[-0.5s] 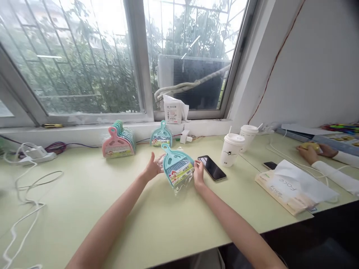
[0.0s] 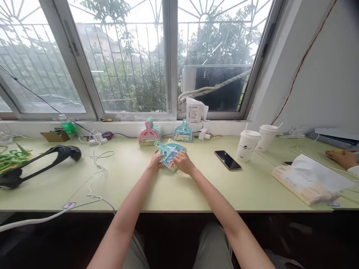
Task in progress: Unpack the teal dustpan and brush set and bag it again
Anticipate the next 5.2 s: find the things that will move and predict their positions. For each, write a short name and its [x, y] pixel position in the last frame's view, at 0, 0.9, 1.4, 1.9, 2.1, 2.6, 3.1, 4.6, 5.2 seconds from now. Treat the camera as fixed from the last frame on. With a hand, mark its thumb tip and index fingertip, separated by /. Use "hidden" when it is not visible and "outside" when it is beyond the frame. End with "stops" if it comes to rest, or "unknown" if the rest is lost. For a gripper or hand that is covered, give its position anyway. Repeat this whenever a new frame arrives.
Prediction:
teal dustpan: [171, 155] [175, 160] [175, 161] [184, 153] [186, 153] [177, 157] [179, 160] [169, 158] [172, 162]
teal hand brush with blue bristles: [171, 155] [174, 160] [174, 162] [184, 153] [186, 152] [177, 158] [180, 161] [201, 164] [202, 168]
clear plastic bag: [171, 157] [173, 160] [169, 158] [141, 160] [124, 156] stops
colorful paper label card: [176, 161] [181, 162] [181, 163] [189, 157] [191, 156] [184, 164] [220, 156] stops
left hand: [165, 154]/[159, 149] [167, 162]/[166, 159] [158, 152]/[159, 151] [139, 155]/[134, 151] [155, 150]/[154, 148] [170, 156]/[171, 156] [172, 155]/[173, 158] [156, 156]/[158, 158] [160, 157]/[160, 159]
right hand: [174, 160]/[174, 162] [183, 156]/[187, 154] [183, 157]/[184, 153] [192, 153]/[195, 151] [193, 154]/[196, 152] [186, 161]/[186, 161] [196, 150]/[192, 155] [198, 156]/[201, 157] [198, 160]/[201, 160]

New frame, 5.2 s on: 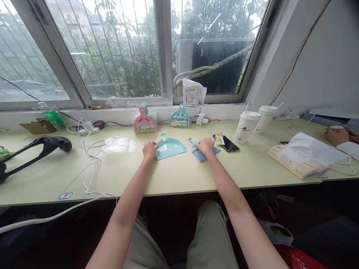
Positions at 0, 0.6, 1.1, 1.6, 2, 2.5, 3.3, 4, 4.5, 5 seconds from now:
teal dustpan: [170, 148] [169, 147] [170, 147] [188, 155] [188, 156] [187, 155] [170, 141] [169, 142] [171, 141] [170, 139]
teal hand brush with blue bristles: [201, 152] [201, 150] [202, 151] [192, 153] [188, 154] [188, 154] [171, 141] [169, 141] [171, 140] [171, 138]
colorful paper label card: [219, 139] [219, 139] [219, 139] [219, 139] [219, 139] [219, 139] [220, 138] [172, 150] [174, 147] [175, 145]
left hand: [157, 143]/[157, 145] [140, 139]/[137, 135] [157, 144]/[156, 147] [174, 149]/[174, 145] [169, 151]/[173, 143] [171, 152]/[176, 153] [165, 141]/[164, 140] [164, 140]/[167, 141] [168, 146]/[167, 141] [170, 146]/[167, 138]
right hand: [196, 145]/[199, 144] [215, 130]/[212, 129] [195, 146]/[197, 145] [187, 146]/[187, 143] [179, 150]/[179, 147] [179, 151]/[178, 148] [216, 141]/[217, 138] [182, 146]/[173, 145] [188, 139]/[185, 131] [177, 144]/[179, 141]

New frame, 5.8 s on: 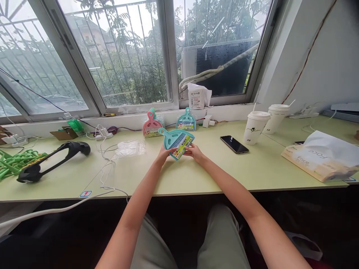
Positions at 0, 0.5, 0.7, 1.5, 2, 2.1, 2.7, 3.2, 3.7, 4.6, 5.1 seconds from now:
teal dustpan: [177, 142] [184, 141] [187, 141] [177, 149] [179, 147] [181, 147] [180, 142] [180, 141] [178, 138] [181, 134] [181, 135]
teal hand brush with blue bristles: [177, 140] [184, 140] [187, 140] [177, 148] [179, 147] [181, 147] [180, 141] [180, 140] [178, 137] [181, 133] [181, 134]
clear plastic bag: [130, 148] [131, 148] [156, 144] [154, 142] [153, 139] [151, 142] [161, 137] [163, 134] [168, 133] [177, 131] [178, 132]
colorful paper label card: [182, 147] [189, 145] [191, 145] [183, 150] [185, 148] [187, 148] [184, 145] stops
left hand: [178, 148]/[175, 140] [152, 151]/[151, 148] [164, 147]/[165, 147] [154, 146]/[155, 144] [153, 145]/[155, 144] [153, 144]/[154, 144] [167, 143]/[168, 143] [171, 141]/[172, 142] unknown
right hand: [183, 147]/[184, 144] [191, 146]/[191, 143] [192, 145]/[193, 143] [187, 149]/[185, 147] [188, 149]/[186, 147] [189, 149]/[188, 146] [186, 146]/[187, 144] [186, 145]/[186, 143] [185, 143]/[186, 141] [187, 141]/[191, 136] [188, 141]/[191, 135]

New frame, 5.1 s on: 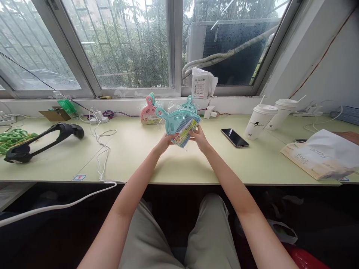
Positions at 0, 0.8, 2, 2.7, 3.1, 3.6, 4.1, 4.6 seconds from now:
teal dustpan: [181, 124] [181, 126] [189, 124] [177, 127] [179, 129] [183, 132] [188, 131] [188, 130]
teal hand brush with blue bristles: [181, 123] [181, 125] [189, 123] [177, 126] [179, 128] [183, 131] [188, 131] [188, 130]
clear plastic bag: [179, 120] [180, 124] [189, 125] [176, 128] [178, 131] [183, 133] [188, 132] [188, 131]
left hand: [177, 136]/[179, 132] [168, 121]/[181, 120] [185, 133]/[183, 128] [173, 134]/[171, 128] [173, 136]/[174, 133] [179, 139]/[179, 135] [180, 136]/[173, 126] [180, 137]/[179, 139]
right hand: [188, 131]/[191, 125] [187, 129]/[188, 130] [193, 131]/[195, 129] [199, 133]/[197, 129] [196, 132]/[195, 132] [198, 133]/[198, 133] [201, 136]/[200, 131] [203, 132]/[201, 130]

